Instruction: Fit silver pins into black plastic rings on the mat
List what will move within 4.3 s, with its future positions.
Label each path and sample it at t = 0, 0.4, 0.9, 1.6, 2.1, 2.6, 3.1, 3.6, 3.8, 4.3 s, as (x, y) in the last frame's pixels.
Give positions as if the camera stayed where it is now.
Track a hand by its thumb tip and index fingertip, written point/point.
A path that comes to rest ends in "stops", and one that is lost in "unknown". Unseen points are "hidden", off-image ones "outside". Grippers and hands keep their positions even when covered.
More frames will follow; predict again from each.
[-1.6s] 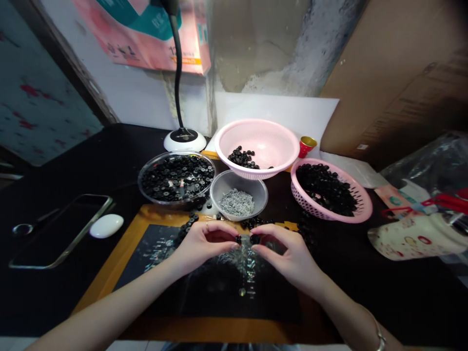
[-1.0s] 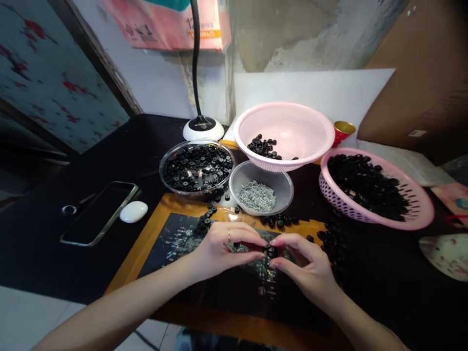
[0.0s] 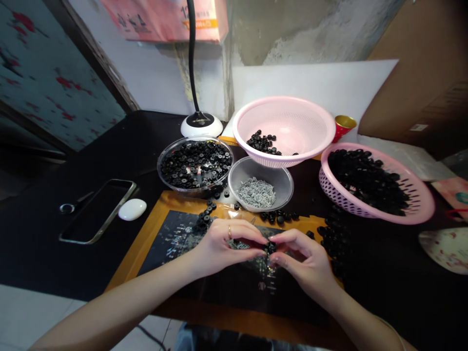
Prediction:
black plastic ring: (268, 249) (269, 249) (268, 245) (266, 254) (266, 256) (263, 257) (290, 213) hidden hidden hidden
black plastic cap: (271, 249) (271, 249) (270, 245) (266, 254) (267, 256) (264, 257) (290, 213) hidden hidden hidden
black plastic ring: hidden hidden hidden hidden hidden hidden hidden hidden (238, 218) (248, 226)
left hand: (265, 256)/(268, 246) (263, 254)/(269, 248) (263, 251)/(264, 244) (262, 250)/(260, 262) (277, 281)/(287, 234) (278, 278)/(293, 242) (238, 211)/(235, 206) (242, 216)/(246, 217) (242, 219)/(248, 221) (250, 231)/(254, 227)
right hand: (270, 256)/(271, 243) (268, 258)/(270, 245) (271, 251)/(270, 239) (267, 261)/(260, 249) (266, 262)/(261, 251) (264, 264)/(258, 254) (291, 218)/(287, 206) (256, 245)/(248, 240) (254, 245)/(247, 243) (257, 243)/(253, 244)

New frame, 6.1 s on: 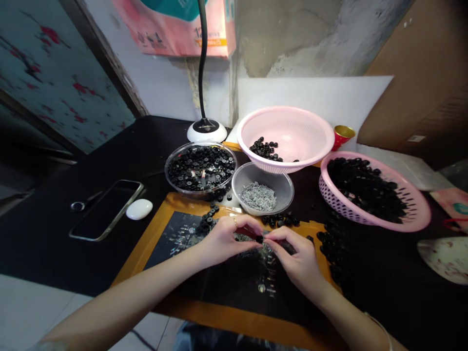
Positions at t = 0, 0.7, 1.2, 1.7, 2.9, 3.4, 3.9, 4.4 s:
black plastic ring: (260, 239) (261, 236) (259, 229) (260, 232) (266, 242) (265, 241) (265, 238) (268, 243)
black plastic cap: hidden hidden (303, 237) (283, 237) (269, 243) (267, 241) (267, 238) (269, 243)
left hand: (262, 248)/(262, 235) (263, 246)/(258, 238) (259, 238)/(255, 229) (261, 240)/(257, 232) (263, 248)/(264, 245) (262, 245)/(259, 246) (262, 245)/(262, 238) (265, 252)/(261, 249)
right hand: (268, 240)/(267, 244) (281, 236)/(279, 231) (304, 241)/(299, 236) (284, 241)/(291, 244) (270, 248)/(271, 237) (269, 248)/(272, 240) (271, 246)/(270, 236) (269, 241)/(261, 243)

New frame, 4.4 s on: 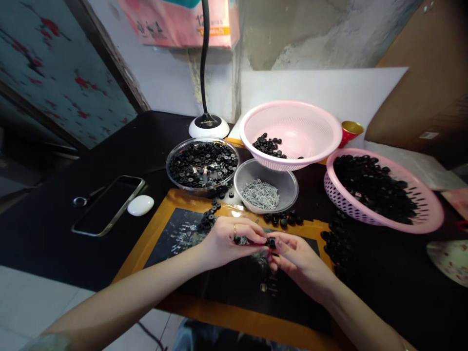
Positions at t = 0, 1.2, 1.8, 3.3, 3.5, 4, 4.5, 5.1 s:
black plastic ring: (271, 243) (277, 242) (282, 222) hidden hidden hidden hidden hidden
black plastic cap: (272, 243) (278, 242) (282, 222) hidden hidden hidden hidden hidden
black plastic ring: hidden hidden hidden (260, 241) (261, 244) (267, 246) (262, 238) (257, 231)
left hand: (268, 251)/(264, 249) (261, 237)/(262, 238) (237, 244)/(242, 238) (253, 247)/(268, 241) (258, 250)/(267, 243) (263, 255)/(271, 244) (260, 247)/(264, 237) (258, 239)/(260, 230)
right hand: (273, 240)/(263, 242) (279, 240)/(275, 244) (284, 228)/(279, 214) (270, 243)/(265, 238) (269, 244)/(267, 241) (273, 242)/(272, 241) (273, 245)/(271, 240) (279, 238)/(275, 232)

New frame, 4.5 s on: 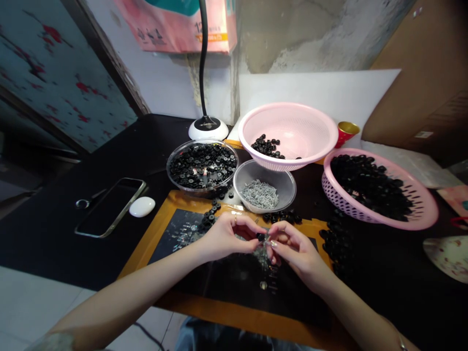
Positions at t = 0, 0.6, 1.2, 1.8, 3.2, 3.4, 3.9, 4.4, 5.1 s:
handful of black buttons: (282, 216) (282, 216) (282, 216) (282, 216) (282, 216) (282, 216) (282, 216) (282, 216) (292, 216)
left hand: (260, 246)/(264, 235) (257, 238)/(260, 229) (265, 252)/(267, 242) (264, 252)/(267, 245) (264, 242)/(268, 231) (264, 238)/(265, 230) (262, 235)/(261, 225) stops
right hand: (272, 243)/(270, 238) (277, 236)/(274, 231) (274, 242)/(272, 244) (273, 247)/(269, 246) (282, 229)/(278, 228) (282, 241)/(279, 237) (275, 241)/(269, 232) (274, 227)/(292, 198) (273, 213)/(279, 207)

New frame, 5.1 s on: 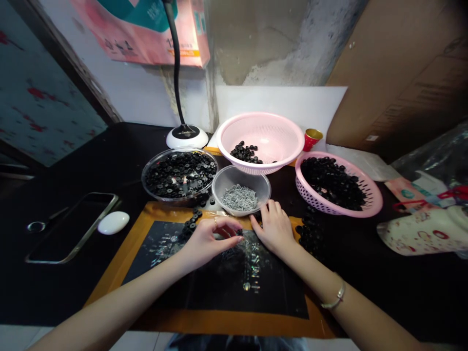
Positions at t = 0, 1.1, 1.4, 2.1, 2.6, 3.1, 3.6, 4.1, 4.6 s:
black plastic ring: (240, 232) (240, 232) (236, 227) (237, 228) (235, 224) (237, 226) (237, 224) (237, 226) (238, 228)
handful of black buttons: (269, 216) (308, 150) (268, 129) hidden hidden hidden hidden hidden hidden
black plastic button: hidden (270, 218) (270, 218) (268, 213) (263, 134) hidden hidden hidden hidden
pile of black plastic caps: (312, 235) (312, 235) (312, 235) (312, 235) (312, 235) (312, 235) (292, 225) (276, 209) (272, 211)
left hand: (241, 240)/(241, 231) (242, 239)/(241, 230) (239, 232)/(238, 225) (239, 234)/(239, 226) (237, 231)/(236, 224) (239, 231)/(238, 224) stops
right hand: (253, 215)/(259, 210) (302, 144)/(295, 143) (262, 107)/(265, 117) (270, 218)/(269, 217) (268, 125)/(269, 118) (325, 234)/(321, 220) (287, 236)/(289, 208) (270, 216)/(269, 205) (262, 214)/(261, 210)

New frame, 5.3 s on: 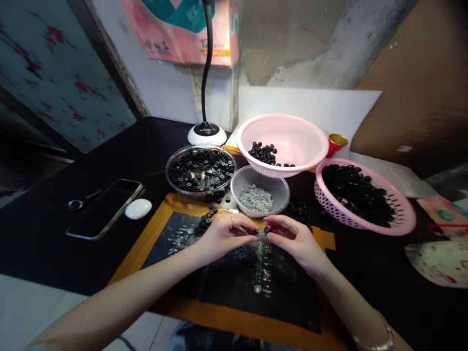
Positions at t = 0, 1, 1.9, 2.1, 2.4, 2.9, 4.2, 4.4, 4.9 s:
black plastic ring: (255, 233) (259, 237) (260, 238) (261, 241) (261, 238) (263, 242) (262, 239) (263, 242) (261, 247)
black plastic cap: (267, 230) (262, 237) (263, 238) (263, 241) (264, 238) (265, 242) (264, 239) (264, 242) (262, 247)
left hand: (258, 240)/(259, 232) (257, 245)/(257, 235) (257, 246)/(258, 238) (258, 248)/(259, 239) (257, 249)/(259, 239) (257, 249)/(259, 242) (255, 244)/(257, 240) (255, 248)/(257, 246) (257, 249)/(257, 252)
right hand: (267, 237)/(265, 225) (260, 247)/(262, 234) (260, 248)/(261, 234) (260, 250)/(263, 239) (264, 250)/(265, 237) (263, 251)/(268, 240) (265, 243)/(270, 240) (264, 247)/(265, 240) (264, 251)/(254, 241)

